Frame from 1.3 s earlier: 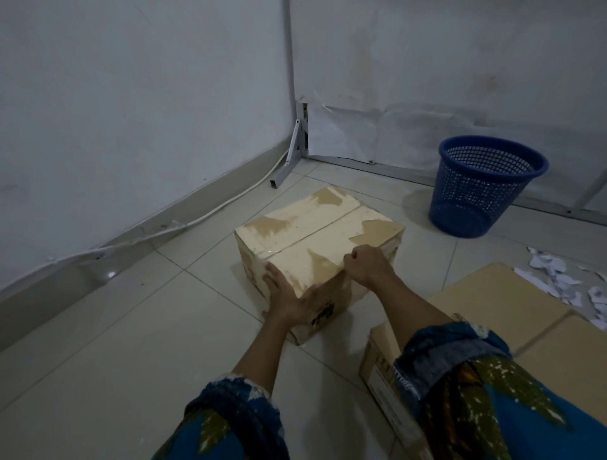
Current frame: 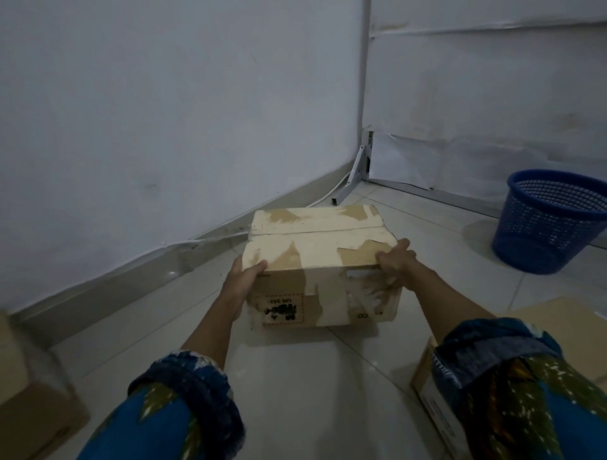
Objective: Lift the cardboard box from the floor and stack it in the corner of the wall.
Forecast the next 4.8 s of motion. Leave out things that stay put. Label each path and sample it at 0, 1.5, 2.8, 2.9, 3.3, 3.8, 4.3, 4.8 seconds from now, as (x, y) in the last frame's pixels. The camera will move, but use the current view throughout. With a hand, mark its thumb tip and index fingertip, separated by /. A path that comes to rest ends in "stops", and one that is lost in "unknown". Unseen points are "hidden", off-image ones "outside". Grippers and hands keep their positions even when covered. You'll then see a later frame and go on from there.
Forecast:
worn cardboard box with torn patches: (321, 264) outside outside stops
left hand: (264, 260)/(249, 252) outside outside outside (39, 228)/(38, 205) (286, 231)/(283, 219) (427, 290)/(416, 275) (489, 338)/(462, 312)
right hand: (378, 251)/(402, 240) outside/(9, 255) outside outside/(34, 240) (148, 221)/(177, 186) (345, 223)/(368, 192) (496, 270)/(523, 237) (591, 314)/outside

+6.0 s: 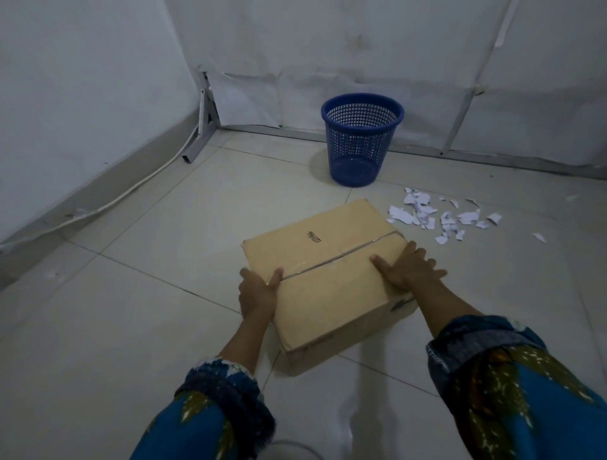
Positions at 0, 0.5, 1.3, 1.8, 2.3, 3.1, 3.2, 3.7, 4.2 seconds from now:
brown PICO cardboard box: (330, 280) (298, 273) (105, 252) outside outside outside outside outside outside
left hand: (279, 266)/(245, 268) (248, 265)/(229, 256) outside outside unknown
right hand: (371, 255)/(415, 241) (334, 245)/(382, 234) (132, 200)/(186, 193) outside unknown

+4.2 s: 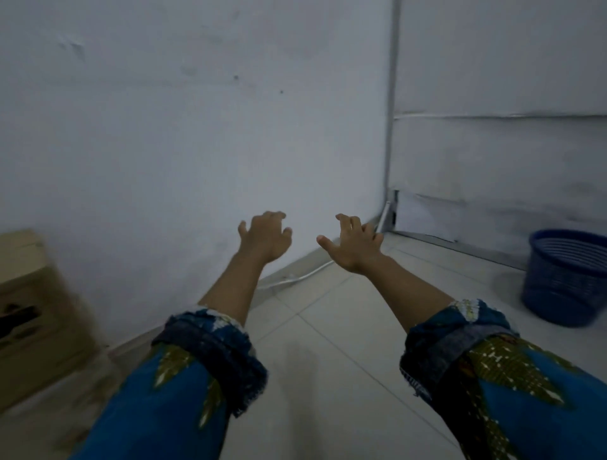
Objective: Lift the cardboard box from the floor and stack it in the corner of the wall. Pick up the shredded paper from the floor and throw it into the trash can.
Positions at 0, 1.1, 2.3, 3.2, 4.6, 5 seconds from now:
left hand: (289, 226)/(282, 213) outside outside outside outside outside
right hand: (318, 235)/(337, 215) outside outside outside outside outside

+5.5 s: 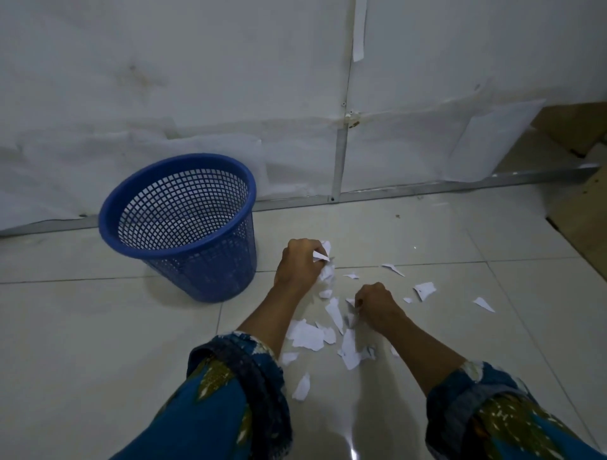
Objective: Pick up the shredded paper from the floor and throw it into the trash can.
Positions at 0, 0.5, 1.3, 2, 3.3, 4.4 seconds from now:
white shredded paper scraps: (330, 299) (307, 200) (313, 336) (313, 336) (332, 336) (209, 162)
left hand: (320, 254)/(322, 259) (293, 197)/(296, 198) (153, 196)/(167, 180) (307, 239)/(318, 235) (318, 328)/(316, 323) (213, 165)/(212, 171)
right hand: (362, 306)/(358, 302) (336, 196)/(330, 195) (197, 191)/(196, 177) (332, 236)/(330, 235) (352, 320)/(345, 318) (260, 159)/(253, 155)

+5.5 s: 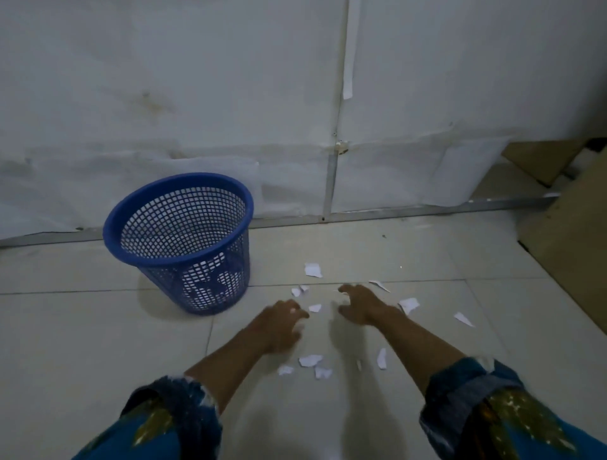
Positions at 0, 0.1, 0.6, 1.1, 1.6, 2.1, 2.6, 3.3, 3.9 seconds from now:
white shredded paper scraps: (321, 327) (321, 327) (356, 302) (357, 281) (363, 275) (374, 286) (373, 290) (352, 292) (352, 289)
left hand: (303, 328)/(308, 307) (317, 351)/(311, 322) (329, 346)/(322, 313) (335, 308)/(308, 270) (356, 293)/(339, 287) (345, 298)/(327, 302) (335, 303)/(322, 293) (313, 369)/(320, 310) (333, 329)/(321, 293)
right hand: (336, 305)/(340, 286) (344, 324)/(350, 296) (354, 348)/(365, 317) (381, 312)/(402, 287) (381, 303)/(387, 290) (397, 298)/(420, 285) (425, 301)/(462, 307) (369, 323)/(366, 297) (369, 312)/(379, 280)

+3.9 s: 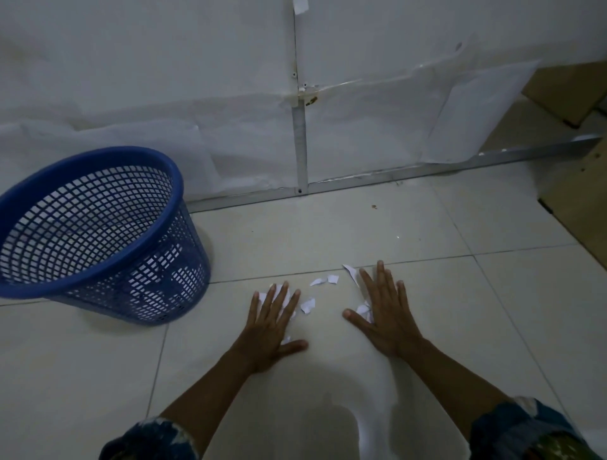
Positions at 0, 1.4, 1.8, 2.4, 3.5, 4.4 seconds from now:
white shredded paper scraps: (313, 302) (296, 287) (271, 299) (264, 301) (270, 302) (219, 311)
left hand: (307, 331)/(293, 286) (301, 284)/(294, 291) (273, 295)/(273, 285) (270, 289)/(268, 283) (267, 298)/(270, 274) (234, 285)/(239, 279)
right hand: (349, 311)/(363, 265) (354, 265)/(361, 270) (376, 271)/(377, 279) (384, 310)/(392, 304) (378, 306)/(381, 301) (286, 282)/(295, 277)

